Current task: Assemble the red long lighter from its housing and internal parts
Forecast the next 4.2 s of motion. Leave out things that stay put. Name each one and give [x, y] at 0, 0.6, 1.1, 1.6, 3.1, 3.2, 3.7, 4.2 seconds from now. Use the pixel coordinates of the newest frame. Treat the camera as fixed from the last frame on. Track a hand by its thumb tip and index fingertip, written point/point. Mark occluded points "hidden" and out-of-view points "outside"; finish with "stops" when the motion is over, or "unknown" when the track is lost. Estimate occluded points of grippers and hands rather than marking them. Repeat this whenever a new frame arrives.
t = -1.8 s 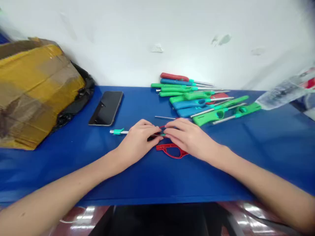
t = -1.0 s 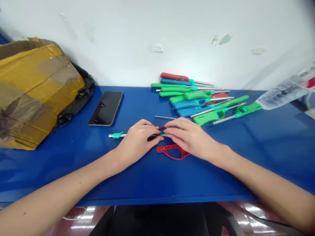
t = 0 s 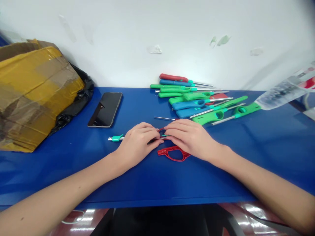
red lighter housing with gas tank and wires: [162, 132] [162, 132] [162, 133] [161, 133] [176, 133] [176, 134] [180, 134] [180, 134]
metal nozzle tube with teal collar: [117, 138] [118, 135] [119, 132] [119, 133] [119, 138] [119, 137] [119, 139] [119, 142]
teal plastic trigger: [163, 136] [164, 136] [162, 137] hidden [169, 133] stops
left hand: [162, 140]/[158, 141] [161, 139]/[158, 139] [161, 138]/[159, 140] [160, 138]/[162, 133] [165, 135]/[167, 134] [165, 134]/[166, 135] [165, 135]/[166, 137] [167, 136]/[169, 138]
right hand: [170, 137]/[166, 136] [171, 136]/[165, 138] [169, 137]/[163, 139] [172, 137]/[165, 141] [179, 132]/[174, 128] [177, 134]/[173, 132] [183, 138]/[178, 132] [181, 138]/[176, 134]

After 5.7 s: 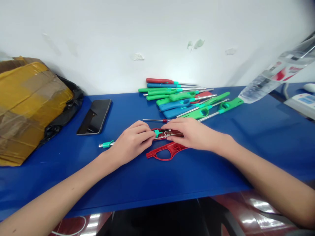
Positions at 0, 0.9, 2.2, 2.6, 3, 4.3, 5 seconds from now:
red lighter housing with gas tank and wires: [166, 134] [164, 135] [163, 128] [162, 135] [162, 134] [163, 133] [164, 133]
metal nozzle tube with teal collar: [107, 145] [106, 141] [122, 116] [116, 120] [107, 127] [105, 139] [106, 139]
teal plastic trigger: [157, 133] [153, 131] [151, 127] [149, 125] [145, 125] [151, 133] [156, 132]
left hand: [153, 138]/[157, 138] [150, 133]/[151, 134] [145, 134]/[150, 134] [144, 130]/[147, 130] [141, 128]/[143, 128] [148, 131]/[149, 132] [153, 135]/[156, 135]
right hand: [168, 137]/[161, 132] [167, 139]/[162, 137] [167, 127]/[164, 130] [167, 138]/[161, 136] stops

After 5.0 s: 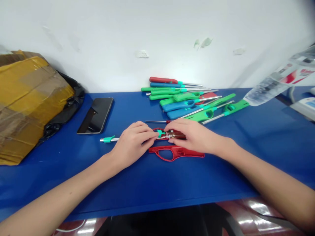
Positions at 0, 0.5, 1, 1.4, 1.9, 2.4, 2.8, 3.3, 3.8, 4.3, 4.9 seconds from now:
metal nozzle tube with teal collar: [108, 140] [108, 140] [108, 140] [108, 140] [113, 131] [112, 132] [111, 132] [110, 133] [109, 137] stops
left hand: [156, 137]/[159, 137] [156, 137]/[159, 137] [155, 139]/[159, 137] [155, 139]/[159, 138] [154, 139]/[161, 138] [154, 139]/[161, 137] [154, 139]/[161, 137] [154, 139]/[161, 137] [154, 135]/[159, 135] [149, 130]/[152, 133] [148, 129]/[151, 129]
right hand: [170, 140]/[165, 133] [171, 139]/[165, 133] [173, 132]/[170, 133] [173, 134]/[173, 134] [173, 134]/[173, 136] [176, 133]/[173, 137] [177, 131]/[170, 133] [172, 132]/[166, 130] [176, 135]/[168, 132] [175, 134]/[168, 129] [173, 139]/[162, 134]

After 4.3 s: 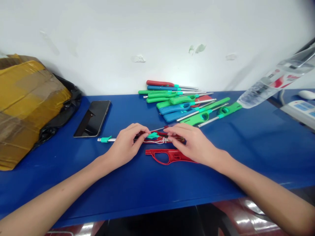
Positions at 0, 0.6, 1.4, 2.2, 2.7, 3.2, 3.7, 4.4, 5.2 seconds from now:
red lighter housing with gas tank and wires: [165, 138] [162, 139] [157, 139] [152, 143] [161, 145] stops
teal plastic trigger: [153, 136] [151, 133] [149, 129] [145, 124] [149, 129] [150, 133] [151, 135] [152, 136] [148, 131]
small black piezo igniter: hidden hidden [158, 141] [150, 134] [158, 130] [157, 133] [157, 135] [157, 135] [155, 130]
left hand: [146, 133]/[149, 136] [144, 132]/[147, 132] [143, 130]/[145, 129] [140, 125]/[141, 125] [141, 130]/[144, 129] [140, 134]/[145, 134] [140, 140]/[147, 137] [147, 143]/[151, 138] [142, 137]/[147, 135]
right hand: [171, 137]/[164, 132] [169, 142]/[158, 137] [164, 148]/[155, 144] [151, 137]/[146, 135] [161, 135]/[153, 128] [157, 137]/[153, 136] [159, 137]/[151, 137] [157, 137]/[154, 135] [161, 133]/[156, 131]

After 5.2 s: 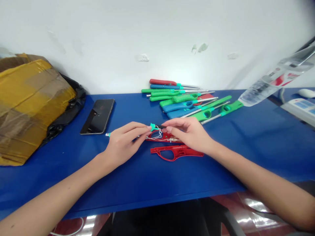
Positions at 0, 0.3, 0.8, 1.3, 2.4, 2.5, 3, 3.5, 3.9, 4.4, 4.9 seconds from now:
teal plastic trigger: [154, 127] [154, 128] [155, 131] [156, 131] [155, 131] [156, 132] [154, 133] [154, 146] [157, 147] [154, 140] [157, 136]
small black piezo igniter: [160, 127] [161, 128] [163, 131] [163, 133] [162, 132] [162, 133] [161, 134] [162, 129] [162, 130] [164, 123] [165, 131]
left hand: [148, 133]/[152, 131] [149, 131]/[152, 131] [149, 133]/[153, 134] [150, 134]/[154, 135] [148, 135]/[153, 136] [149, 136]/[154, 137] [146, 138]/[153, 138] [149, 147]/[163, 129] [152, 150]/[165, 130] [150, 141]/[160, 137] [151, 139]/[156, 135]
right hand: [166, 129]/[161, 127] [165, 131]/[163, 131] [166, 135]/[161, 130] [168, 139]/[162, 133] [166, 138]/[160, 133] [165, 138]/[159, 132] [165, 136]/[159, 134] [165, 134]/[161, 131] [164, 135]/[161, 132] [168, 127]/[164, 124] [168, 134]/[164, 132]

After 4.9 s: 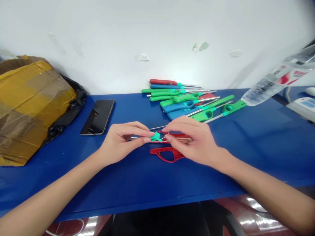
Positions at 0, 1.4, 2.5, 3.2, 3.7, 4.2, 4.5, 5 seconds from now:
teal plastic trigger: [156, 137] [159, 136] [164, 143] [160, 134] [158, 132] [159, 135] [160, 136] [159, 138]
small black piezo igniter: [165, 132] [164, 132] [167, 140] [164, 131] [164, 129] [165, 132] stops
left hand: [150, 140]/[156, 137] [152, 140]/[157, 137] [155, 147]/[165, 147] [153, 141]/[161, 142] [153, 135]/[153, 134] [155, 138]/[155, 136] [156, 138]/[156, 137] [153, 138]/[154, 137]
right hand: [168, 135]/[163, 134] [170, 136]/[164, 134] [171, 143]/[167, 146] [167, 132]/[165, 132] [164, 138]/[165, 135] [164, 135]/[163, 136] [164, 137]/[164, 139] [166, 140]/[166, 139]

